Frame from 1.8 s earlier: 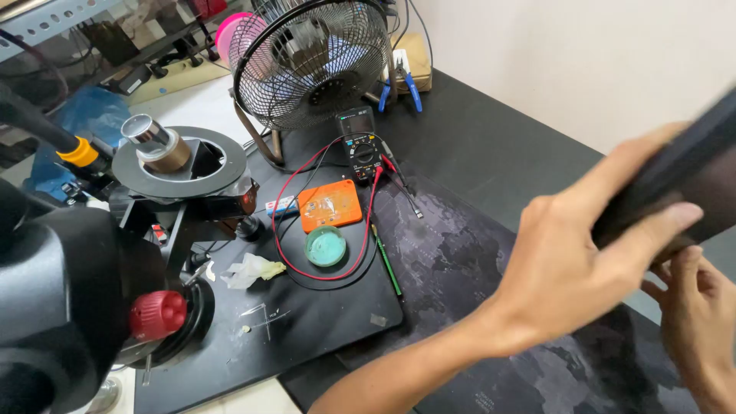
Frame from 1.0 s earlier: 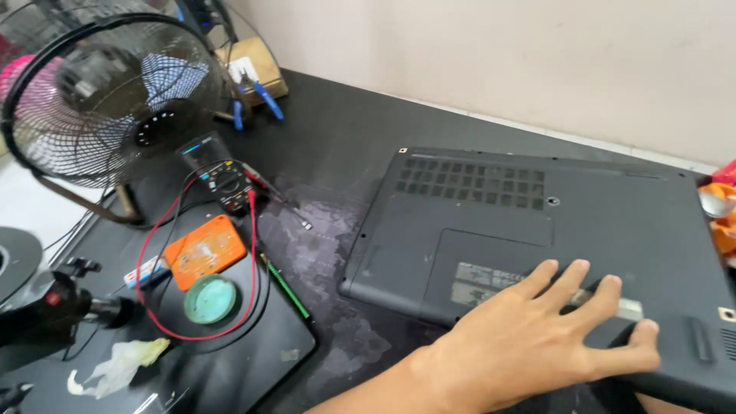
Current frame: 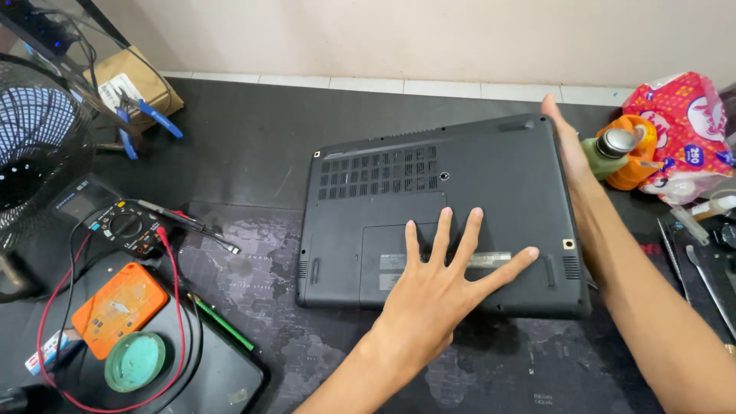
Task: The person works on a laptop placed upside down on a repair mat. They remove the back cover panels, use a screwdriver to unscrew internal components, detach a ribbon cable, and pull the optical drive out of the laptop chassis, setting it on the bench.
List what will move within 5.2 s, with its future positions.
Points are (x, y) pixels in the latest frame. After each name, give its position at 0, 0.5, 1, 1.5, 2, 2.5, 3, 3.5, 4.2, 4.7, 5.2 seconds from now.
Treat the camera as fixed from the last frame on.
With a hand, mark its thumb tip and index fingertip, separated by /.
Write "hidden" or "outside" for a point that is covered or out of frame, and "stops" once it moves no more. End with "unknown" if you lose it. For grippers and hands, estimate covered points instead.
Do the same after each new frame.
black laptop: (443, 221) (392, 240) (362, 262) (385, 266) (435, 262) stops
black L-shaped cover panel: (382, 251) (338, 239) (309, 258) (334, 255) (385, 260) stops
flat-ended metal pry tool: (711, 290) (711, 290) (711, 290) (711, 290) (726, 299) (735, 304) outside (548, 265) (547, 262) (535, 236) (532, 280)
left hand: (444, 310)/(535, 252) (376, 233)/(354, 169) (303, 234)/(261, 180) (325, 237)/(284, 186) (382, 242)/(356, 192) (433, 277)/(442, 232) (412, 261)/(418, 218) (437, 256)/(447, 232) (441, 249)/(452, 230) stops
right hand: (551, 104)/(513, 132) (473, 143)/(460, 162) (441, 164)/(452, 177) (458, 166)/(466, 174) (602, 205)/(602, 189) (712, 311)/(722, 287) (718, 304)/(726, 283) (534, 284)/(515, 262) (521, 293)/(483, 254) (496, 276)/(485, 256) (489, 287)/(485, 262)

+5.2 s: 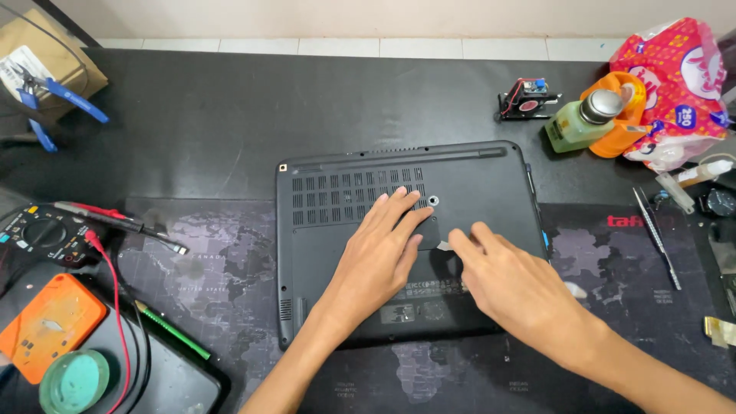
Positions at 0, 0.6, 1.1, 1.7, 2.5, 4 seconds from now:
black L-shaped cover panel: (357, 247) (357, 247) (365, 244) (394, 239) (359, 244) (279, 184)
flat-ended metal pry tool: (512, 268) (504, 250) (576, 210) (585, 237) stops
left hand: (420, 239)/(425, 209) (436, 252)/(423, 206) (439, 248)/(420, 211) (435, 240)/(420, 205) (369, 238)/(344, 220) (232, 197)/(240, 176)
right hand: (468, 272)/(462, 246) (450, 245)/(458, 241) (547, 194)/(561, 189) (433, 261)/(432, 206) (415, 255)/(416, 211) outside/(411, 402)

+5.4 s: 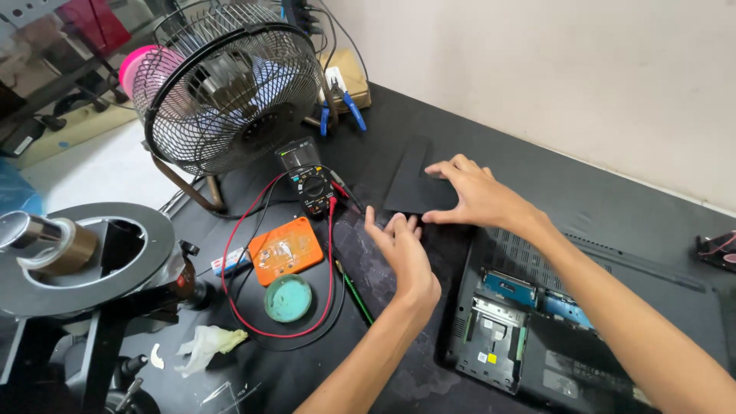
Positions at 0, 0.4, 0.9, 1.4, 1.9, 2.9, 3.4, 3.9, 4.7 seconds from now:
black laptop: (592, 334) (592, 334) (592, 334) (592, 334) (585, 359) (675, 376) (677, 380) (672, 379) (691, 397)
black L-shaped cover panel: (416, 186) (401, 183) stops
left hand: (397, 218)/(374, 208) (414, 225)/(397, 207) (528, 300)/(527, 262) (641, 308)/(633, 265) (654, 302)/(635, 272) outside/(716, 297) outside/(725, 302) outside/(726, 304) outside
right hand: (425, 220)/(427, 172) (436, 193)/(440, 164) outside outside outside outside outside outside outside

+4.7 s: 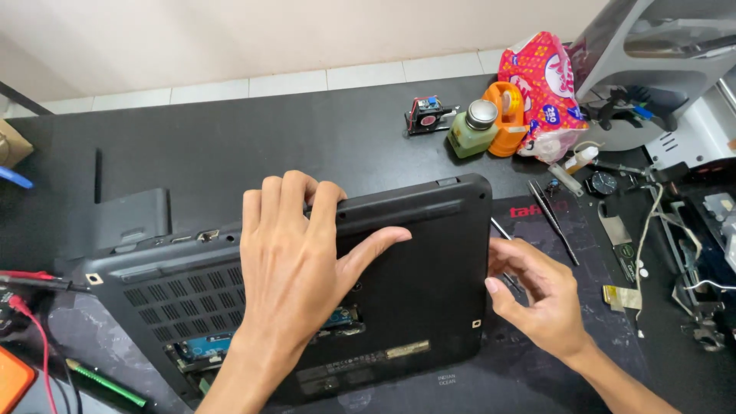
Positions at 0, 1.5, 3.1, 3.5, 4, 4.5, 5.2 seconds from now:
black laptop: (316, 305) (325, 317) (330, 319) (324, 316) stops
black and blue screwdriver: (509, 279) (494, 226) hidden (284, 151) (159, 228) (143, 245) (124, 249)
left hand: (401, 232)/(333, 204) (254, 308)/(213, 266) (354, 253)/(375, 223) (138, 258)/(153, 248) (164, 282)/(171, 263) (143, 277)/(151, 255) (114, 274)/(124, 256)
right hand: (489, 282)/(487, 242) (490, 250)/(498, 245) unknown

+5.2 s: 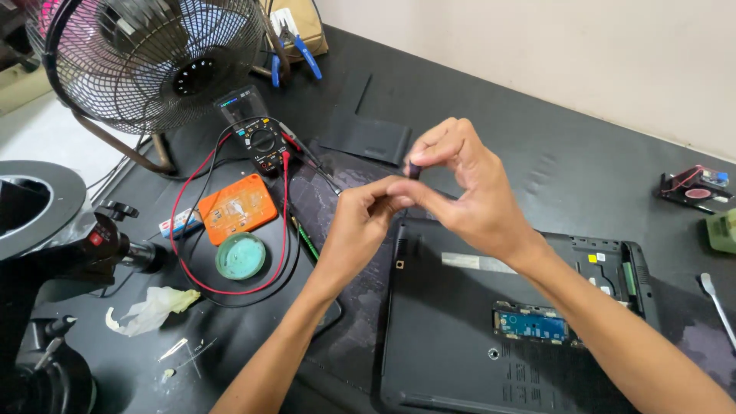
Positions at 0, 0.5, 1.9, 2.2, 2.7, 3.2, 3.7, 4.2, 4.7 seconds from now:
black and blue screwdriver: (412, 182) (418, 187) (420, 158) (418, 176) (419, 187) (423, 192) (416, 185) (464, 153) (581, 261)
left hand: (407, 197)/(419, 188) (433, 213)/(418, 190) (415, 182)/(430, 169) (419, 197)/(410, 199) (418, 219)/(416, 213) (416, 221)/(412, 222) (415, 223)/(400, 219) (410, 218)/(405, 212) (456, 256)/(446, 249)
right hand: (400, 190)/(420, 163) (419, 180)/(440, 159) (622, 374)/(634, 378) (471, 178)/(498, 131) (429, 176)/(416, 164) (430, 188)/(413, 170) (420, 189)/(405, 173) (464, 149)/(456, 136) (559, 249)/(557, 234)

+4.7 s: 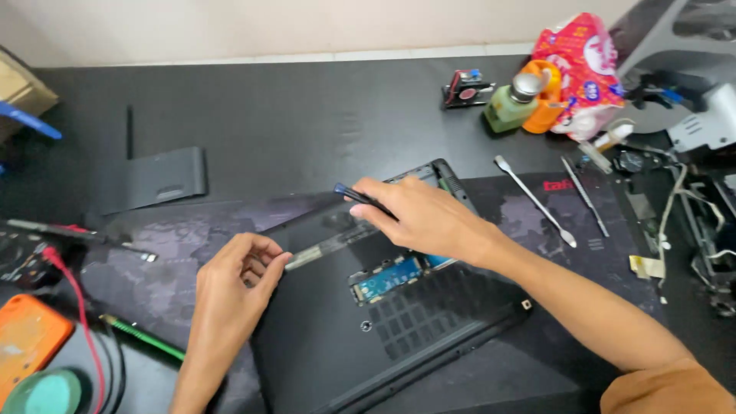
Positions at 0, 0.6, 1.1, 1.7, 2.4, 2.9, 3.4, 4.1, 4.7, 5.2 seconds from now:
black and blue screwdriver: (379, 208) (373, 241) (355, 259) (331, 214) (11, 297) (18, 291) (59, 259) (136, 215) (376, 128) (396, 140)
left hand: (287, 259)/(275, 257) (324, 272)/(326, 264) (319, 269)/(338, 273) (159, 284)/(164, 257) outside outside outside outside (243, 274)/(242, 261) (357, 182)/(363, 166)
right hand: (355, 209)/(353, 194) (355, 253)/(354, 240) (344, 275)/(339, 257) (302, 242)/(308, 232) (7, 328)/(1, 315) (5, 315)/outside (38, 291)/(38, 281) (127, 230)/(142, 226) (377, 130)/(384, 92) (401, 135)/(428, 98)

